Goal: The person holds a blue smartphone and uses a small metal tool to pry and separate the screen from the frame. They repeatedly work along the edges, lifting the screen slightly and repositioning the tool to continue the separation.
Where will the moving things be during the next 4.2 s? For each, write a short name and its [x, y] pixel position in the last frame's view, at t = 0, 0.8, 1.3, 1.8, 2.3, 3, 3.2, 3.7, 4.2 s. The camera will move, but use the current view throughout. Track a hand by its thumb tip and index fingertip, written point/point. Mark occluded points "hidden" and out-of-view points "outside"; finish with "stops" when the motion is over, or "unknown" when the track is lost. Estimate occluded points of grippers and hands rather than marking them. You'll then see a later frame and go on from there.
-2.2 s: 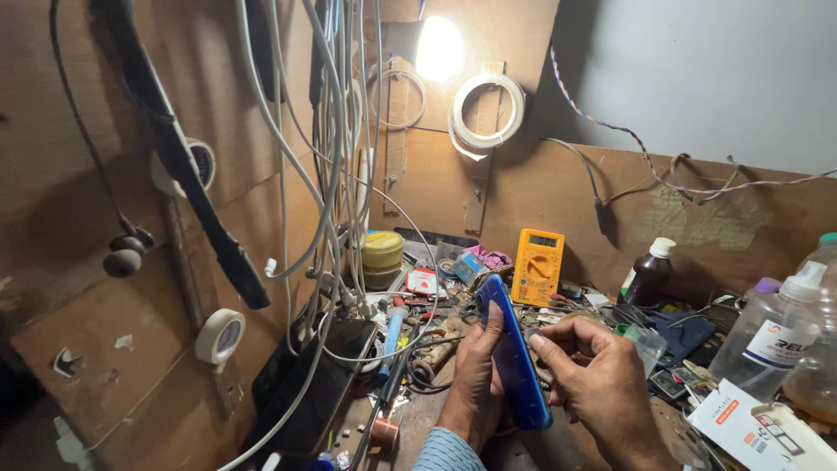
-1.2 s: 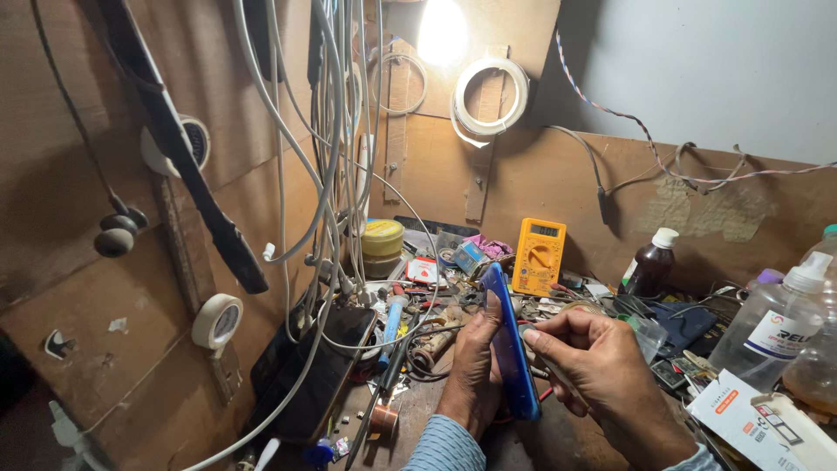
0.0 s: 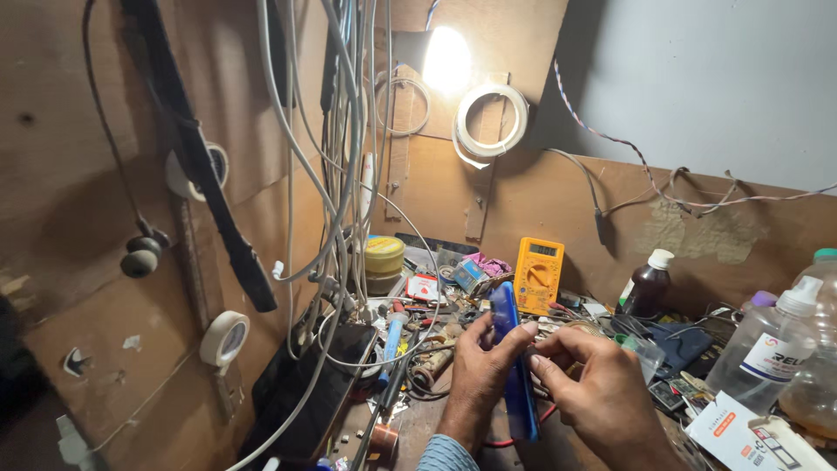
blue smartphone: [515, 362] [524, 361] [530, 367] [530, 368] [529, 369] [530, 370] [530, 370] [533, 373] [538, 374]
small metal blade tool with yellow end: hidden [566, 400] [585, 408] [560, 359] hidden hidden hidden hidden hidden
left hand: [529, 325]/[524, 315] [541, 335]/[509, 301] [543, 338]/[520, 306] [531, 341]/[484, 282] [528, 341]/[495, 284] [527, 342]/[492, 284] [528, 341]/[494, 283] [534, 344]/[500, 295] [541, 342]/[508, 299]
right hand: [534, 356]/[538, 349] [554, 373]/[562, 370] [572, 367]/[572, 370] [544, 322]/[545, 318] [521, 306]/[520, 301] stops

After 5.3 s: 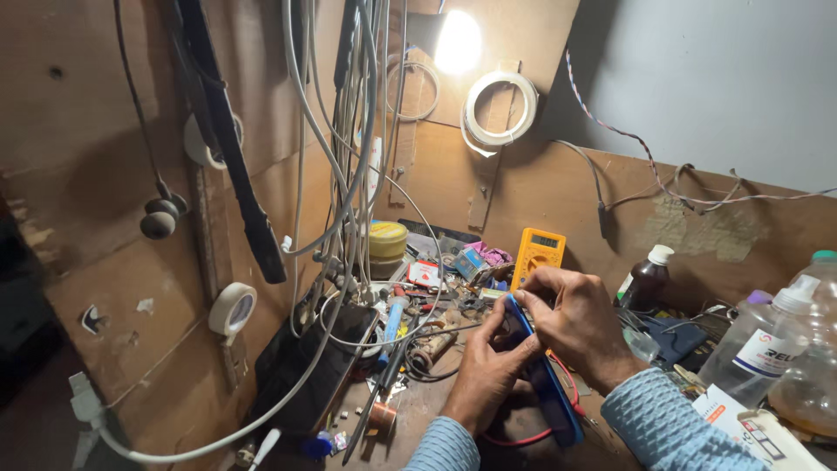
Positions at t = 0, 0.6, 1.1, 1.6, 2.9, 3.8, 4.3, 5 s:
blue smartphone: [543, 369] [547, 373] [536, 374] [534, 377] [535, 380] [537, 385] [536, 385] [543, 388]
small metal blade tool with yellow end: hidden [573, 346] [574, 376] hidden hidden hidden [582, 408] [588, 405]
left hand: [541, 338]/[509, 296] [547, 336]/[520, 300] [514, 314]/[516, 304] [509, 312]/[518, 308] [512, 314]/[523, 313] [513, 319]/[521, 317] stops
right hand: [520, 296]/[528, 294] [541, 299]/[545, 297] [549, 338]/[548, 342] [536, 338]/[538, 336] [539, 360]/[548, 373] [540, 373]/[548, 369] [541, 366]/[549, 384] [545, 368]/[561, 387]

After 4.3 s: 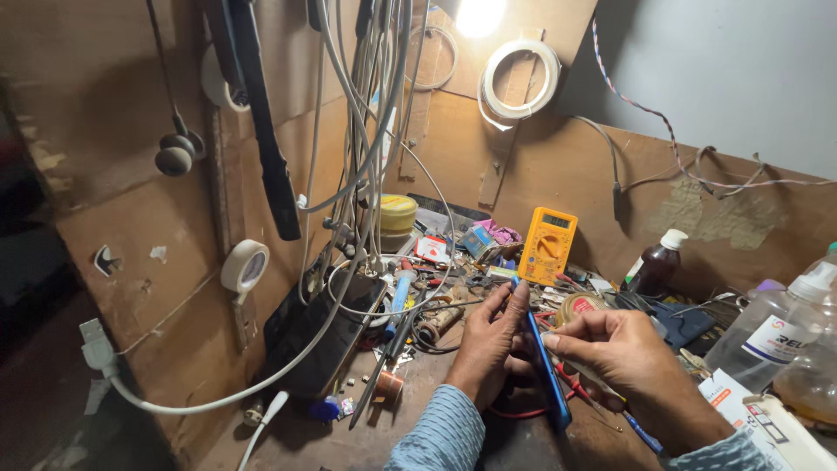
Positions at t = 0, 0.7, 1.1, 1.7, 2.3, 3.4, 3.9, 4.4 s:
blue smartphone: [541, 353] [548, 356] [547, 358] [556, 362] [547, 359] [558, 362] stops
small metal blade tool with yellow end: [587, 375] [593, 373] [598, 373] [604, 374] [595, 357] [608, 336] [575, 316] [578, 317]
left hand: [523, 288]/[531, 288] [527, 290]/[527, 287] [525, 293]/[521, 286] [566, 367]/[533, 285] [557, 363]/[527, 288] [569, 366]/[543, 290] stops
right hand: [548, 335]/[555, 352] [553, 336]/[567, 355] [551, 341]/[562, 336] [568, 342]/[582, 358] [553, 327]/[561, 343] [575, 290]/[573, 295] [552, 283]/[552, 288] [553, 283]/[557, 287]

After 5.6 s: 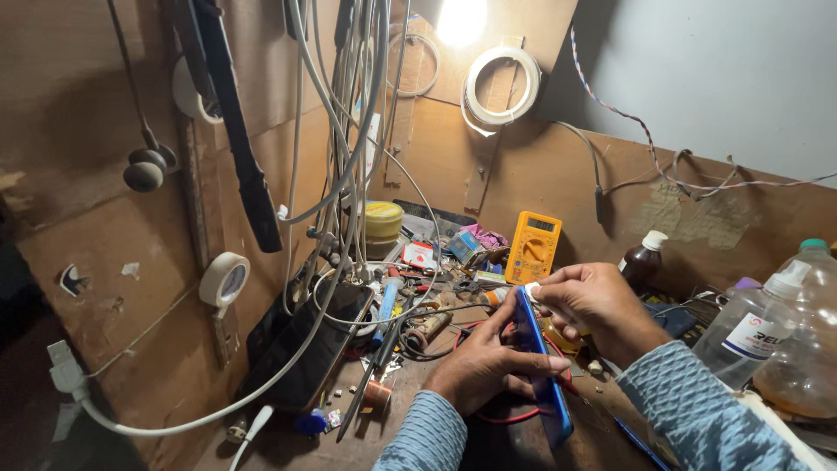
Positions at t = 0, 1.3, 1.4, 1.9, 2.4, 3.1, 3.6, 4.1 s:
blue smartphone: [543, 365] [551, 368] [554, 368] [557, 371] [556, 373] [534, 332] [526, 333] [533, 315]
small metal blade tool with yellow end: [570, 324] [585, 335] [586, 337] [555, 316] [558, 311] [626, 338] [612, 386] [597, 372]
left hand: [553, 369]/[536, 295] [570, 373]/[527, 297] [573, 374]/[538, 295] [575, 375]/[531, 296] [577, 381]/[530, 293] [546, 327]/[533, 291] [501, 299]/[510, 294] [508, 296]/[503, 281]
right hand: [536, 290]/[539, 294] [541, 290]/[539, 294] [540, 291]/[541, 295] [540, 289]/[546, 295] [541, 289]/[550, 295] [614, 293]/[611, 303] [621, 352]/[619, 356] [605, 352]/[605, 354]

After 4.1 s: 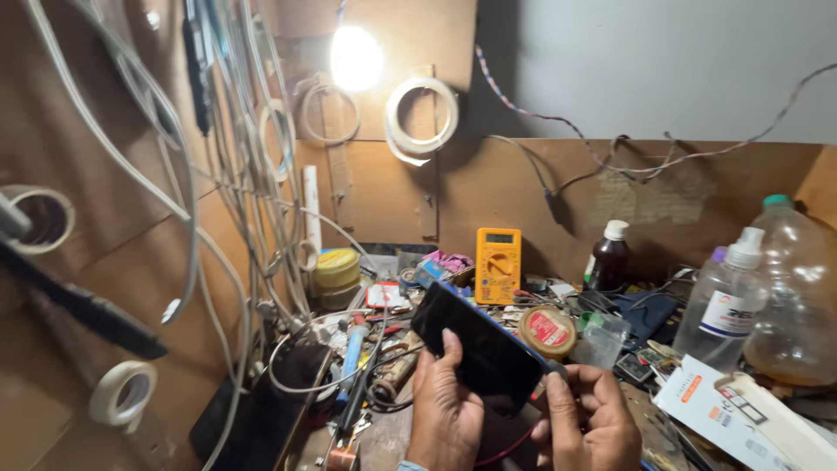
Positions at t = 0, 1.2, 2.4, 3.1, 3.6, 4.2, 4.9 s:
blue smartphone: [479, 348] [460, 328] [456, 342] [455, 342] [459, 345] [462, 349] [460, 338]
small metal blade tool with yellow end: [549, 399] [528, 351] [531, 377] [531, 375] hidden hidden [532, 376]
left hand: [448, 334]/[445, 317] [438, 296]/[461, 297] [447, 307]/[451, 310] [442, 309]/[443, 309] [447, 312]/[452, 312] [458, 315]/[455, 319] [478, 313]/[430, 313]
right hand: [552, 377]/[556, 377] [529, 349]/[534, 342] [533, 360]/[538, 360] [538, 361]/[545, 359] [536, 357]/[543, 359] [541, 357]/[549, 362] [534, 367]/[538, 377]

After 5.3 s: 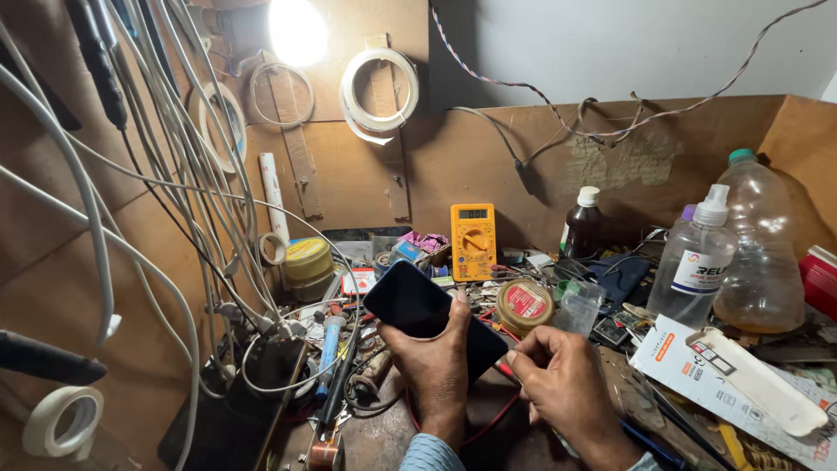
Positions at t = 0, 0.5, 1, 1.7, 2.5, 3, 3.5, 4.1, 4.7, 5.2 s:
blue smartphone: [435, 322] [437, 327] [429, 330] [425, 330] [430, 331] [433, 336] [438, 336] [441, 335] [433, 338] [426, 335]
small metal blade tool with yellow end: [513, 365] [533, 387] [524, 371] [501, 359] [502, 351] [507, 354] [511, 360] [512, 360] [502, 361] [534, 368]
left hand: [462, 297]/[408, 301] [461, 302]/[417, 304] [425, 295]/[426, 301] [421, 297]/[421, 302] [430, 300]/[420, 306] [446, 306]/[413, 304] [456, 306]/[419, 310] [463, 307]/[421, 319] [449, 308]/[414, 308] [415, 301]/[420, 298]
right hand: [507, 350]/[512, 363] [510, 362]/[522, 372] [524, 361]/[527, 363] [503, 349]/[504, 339] [505, 354]/[508, 348] [513, 364]/[516, 356] [514, 371]/[518, 361] [520, 367]/[523, 366] [506, 364]/[510, 356] [535, 359]/[538, 355]

